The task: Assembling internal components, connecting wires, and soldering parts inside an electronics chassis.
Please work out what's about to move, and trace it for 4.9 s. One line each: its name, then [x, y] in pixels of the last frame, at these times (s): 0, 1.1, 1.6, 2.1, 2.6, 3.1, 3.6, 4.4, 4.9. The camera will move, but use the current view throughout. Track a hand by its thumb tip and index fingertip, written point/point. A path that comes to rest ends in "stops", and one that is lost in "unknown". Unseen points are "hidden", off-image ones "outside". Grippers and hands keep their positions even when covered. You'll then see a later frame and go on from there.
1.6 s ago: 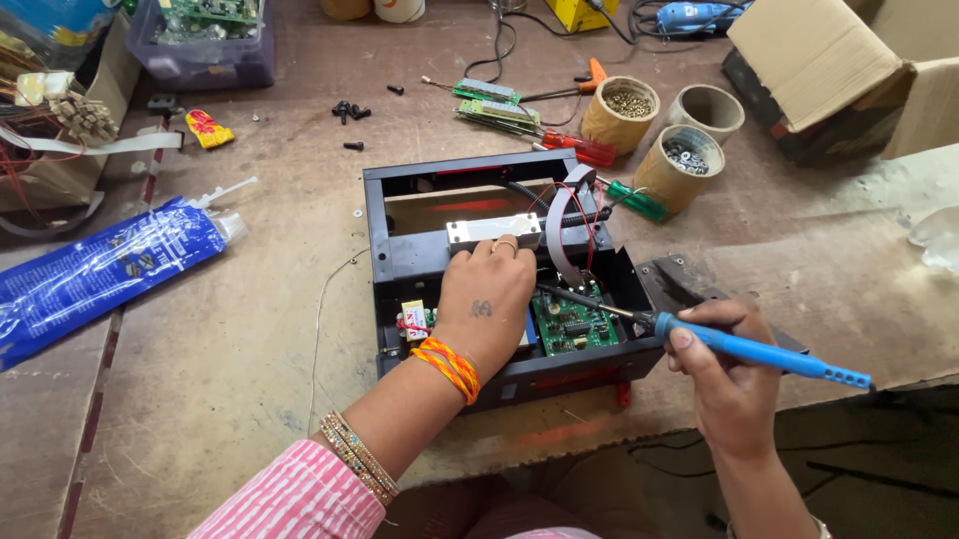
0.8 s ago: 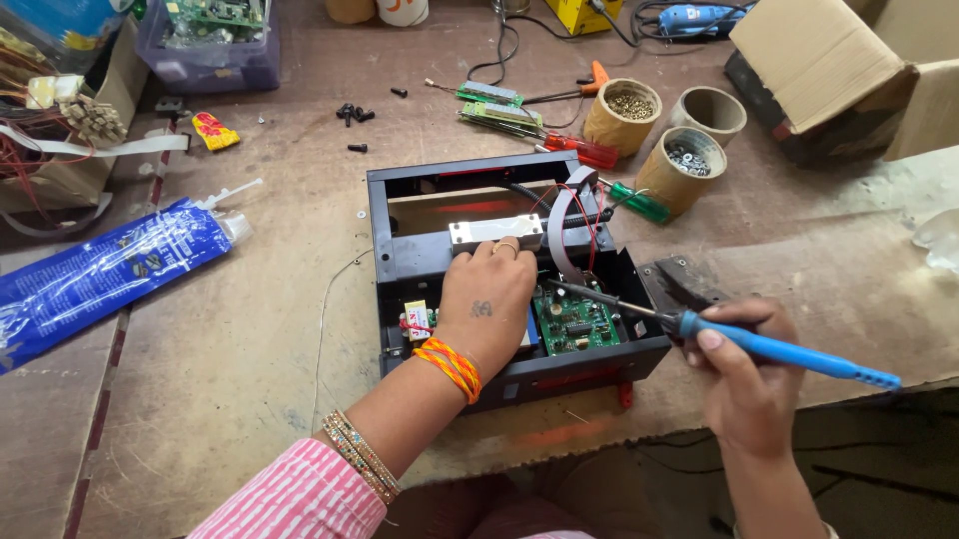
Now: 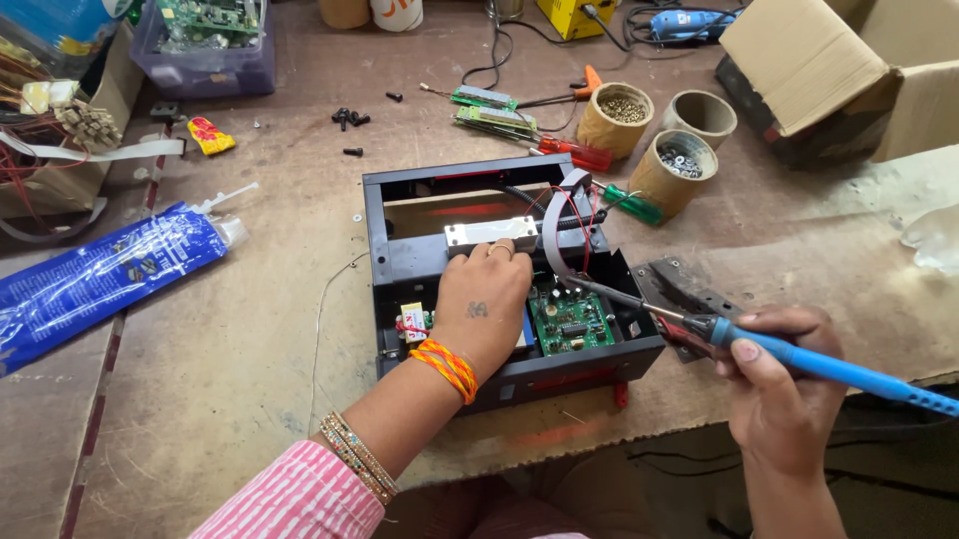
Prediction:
blue-handled soldering iron: [758, 343] [769, 347] [706, 338] [696, 335] [696, 334] [697, 336] [711, 340] [753, 349] [756, 351]
right hand: [744, 345]/[760, 333] [759, 348]/[774, 344] [690, 337]/[704, 321] [674, 336]/[687, 316] [677, 334]/[687, 317] [678, 335]/[689, 317] [690, 340]/[703, 322] [739, 351]/[756, 338] [744, 354]/[759, 340]

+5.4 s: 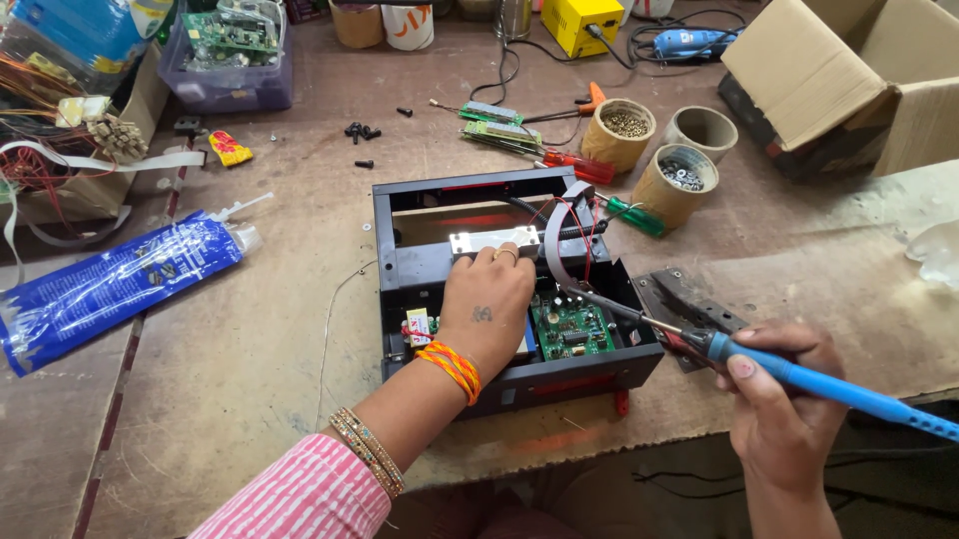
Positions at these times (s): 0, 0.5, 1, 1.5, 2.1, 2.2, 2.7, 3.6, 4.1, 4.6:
blue-handled soldering iron: [754, 358] [754, 360] [761, 337] [646, 302] [754, 378] [738, 369] [710, 359] [693, 357] stops
left hand: [511, 292]/[517, 286] [513, 292]/[519, 286] [525, 289]/[524, 284] [528, 291]/[532, 287] [532, 295]/[530, 290] [524, 293]/[526, 290] [514, 297]/[524, 287] stops
right hand: [741, 361]/[756, 348] [740, 362]/[756, 348] [742, 344]/[757, 321] [613, 309]/[616, 287] [741, 379]/[740, 353] [726, 371]/[722, 347] [695, 362]/[692, 337] [675, 360]/[673, 336] [670, 363]/[666, 340] [677, 357]/[673, 335]

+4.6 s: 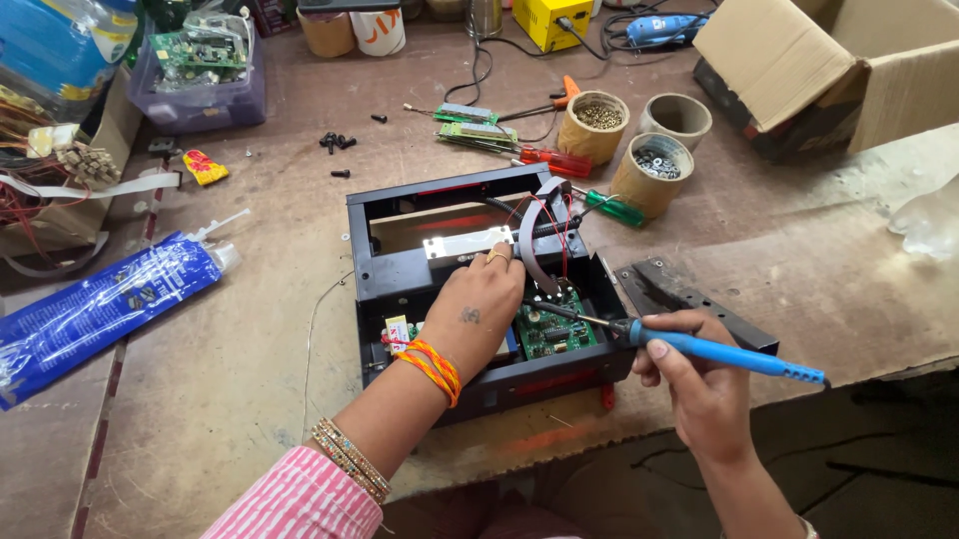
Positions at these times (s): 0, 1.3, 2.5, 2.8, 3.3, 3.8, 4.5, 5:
blue-handled soldering iron: [671, 341] [763, 336] outside [913, 426] [809, 370] stops
pair of thin red wires: [562, 235] [562, 235] [562, 235] [562, 235] [562, 235] [560, 233] [564, 216] [559, 210]
left hand: [495, 297]/[505, 286] [497, 294]/[505, 285] [456, 332]/[449, 315] [479, 308]/[469, 303] [525, 296]/[546, 278] [540, 229]/[546, 197] [545, 239]/[549, 216] [516, 207]/[529, 196]
right hand: [660, 345]/[656, 323] [751, 334]/[747, 317] outside [908, 399]/[897, 401] [591, 294]/[597, 288] [572, 234]/[571, 226] [561, 237]/[559, 230] [558, 241]/[557, 232]

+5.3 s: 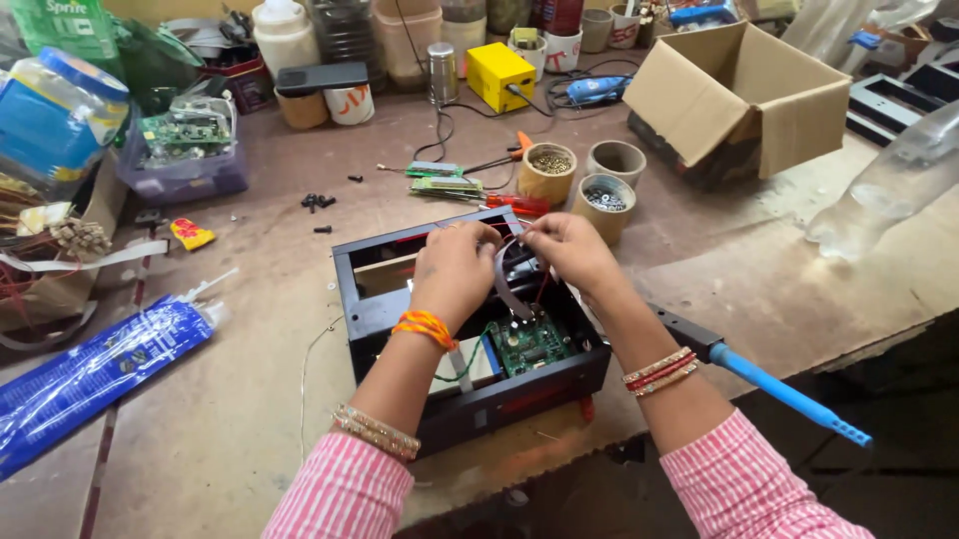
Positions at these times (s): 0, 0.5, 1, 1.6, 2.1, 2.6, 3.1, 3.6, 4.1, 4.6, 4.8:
pair of thin red wires: [523, 235] [519, 227] [529, 210] [519, 250] [518, 251] [523, 238] [515, 243] [535, 251] [522, 252] [523, 246] [537, 249]
left hand: [488, 244]/[496, 240] [500, 253]/[500, 245] [521, 212]/[519, 195] [530, 275]/[526, 271] [538, 290]/[538, 283] [532, 245]/[519, 200] [529, 267]/[514, 276] [524, 255]/[522, 250] [530, 263]/[536, 245] [522, 199]/[516, 192] [519, 212]/[511, 207]
right hand: [523, 242]/[519, 244] [520, 235]/[517, 236] [542, 245]/[536, 235] [538, 286]/[533, 268] [538, 292]/[535, 281] [534, 283]/[538, 270] [547, 270]/[537, 268] [544, 263]/[545, 256] [538, 277]/[526, 271] [525, 283]/[519, 272] [543, 254]/[536, 253]

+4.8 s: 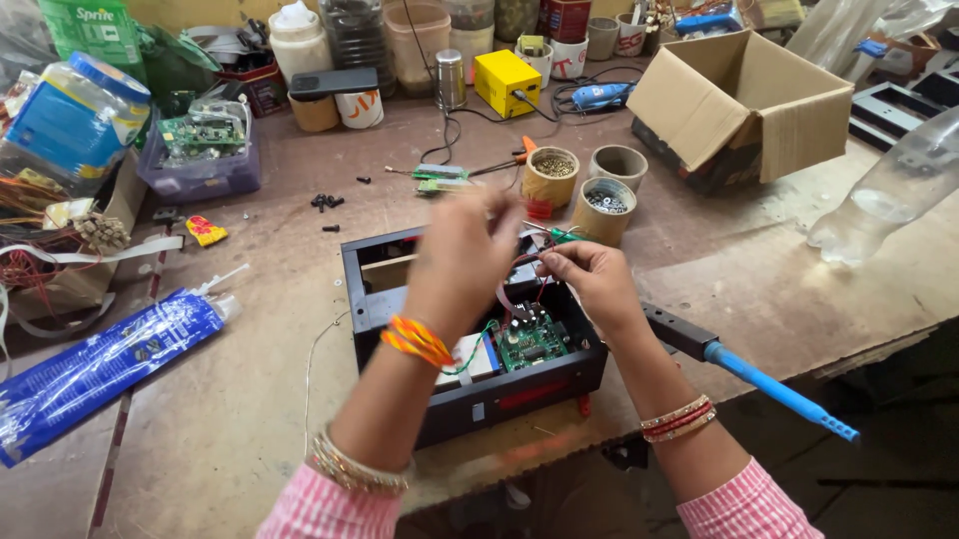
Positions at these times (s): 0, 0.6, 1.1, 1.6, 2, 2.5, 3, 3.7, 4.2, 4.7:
pair of thin red wires: [539, 258] [534, 254] [533, 242] [541, 236] [541, 240] [521, 237] [530, 235] [525, 241] [517, 245] [521, 235]
left hand: [521, 222]/[513, 216] [530, 255]/[535, 253] [487, 177]/[494, 157] [537, 248]/[542, 243] [525, 234]/[524, 223] [497, 164]/[480, 137] [519, 244]/[525, 240] [515, 246]/[504, 226] [515, 252]/[515, 251] [516, 244]/[510, 236]
right hand: [546, 263]/[539, 262] [536, 270]/[525, 265] [545, 250]/[539, 250] [550, 247]/[547, 241] [547, 249]/[549, 238] [531, 251]/[529, 244] [538, 245]/[540, 236] stops

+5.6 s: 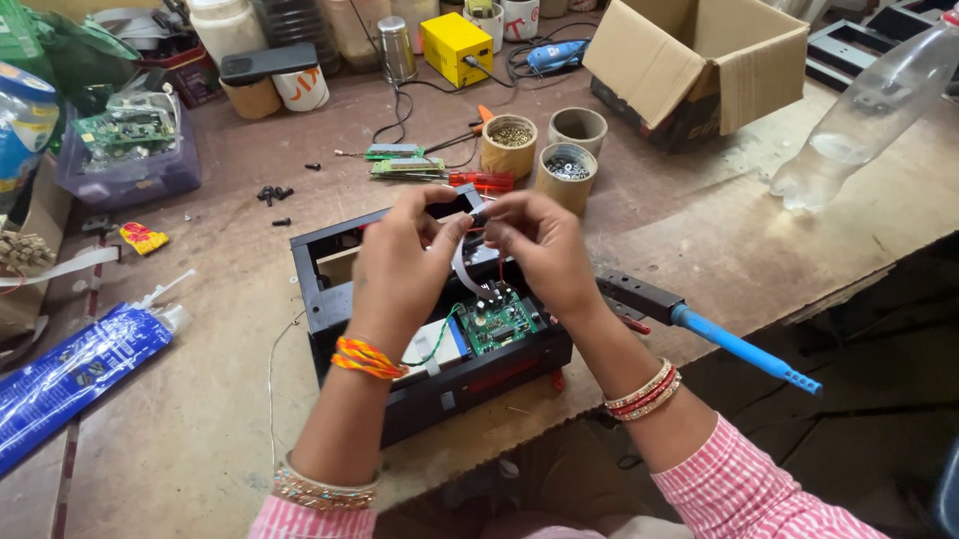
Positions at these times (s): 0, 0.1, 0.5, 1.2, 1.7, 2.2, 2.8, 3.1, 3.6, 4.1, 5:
pair of thin red wires: [484, 220] [466, 218] [489, 208] [468, 220] [490, 210] [469, 214] stops
left hand: [463, 219]/[439, 187] [452, 210]/[439, 195] [450, 222]/[455, 215] [470, 226]/[467, 215] [453, 216]/[447, 207] [473, 215]/[482, 203] [445, 185]/[433, 172] [456, 215]/[471, 207] [465, 211]/[465, 193] [436, 205]/[431, 182] [446, 190]/[421, 148]
right hand: [490, 228]/[488, 212] [479, 242]/[474, 229] [497, 219]/[488, 215] [479, 237]/[469, 227] [498, 214]/[493, 210] [483, 223]/[474, 212] [475, 215]/[474, 208] [487, 211]/[482, 207] [479, 217]/[475, 208] [492, 204]/[486, 202] [479, 218]/[478, 203]

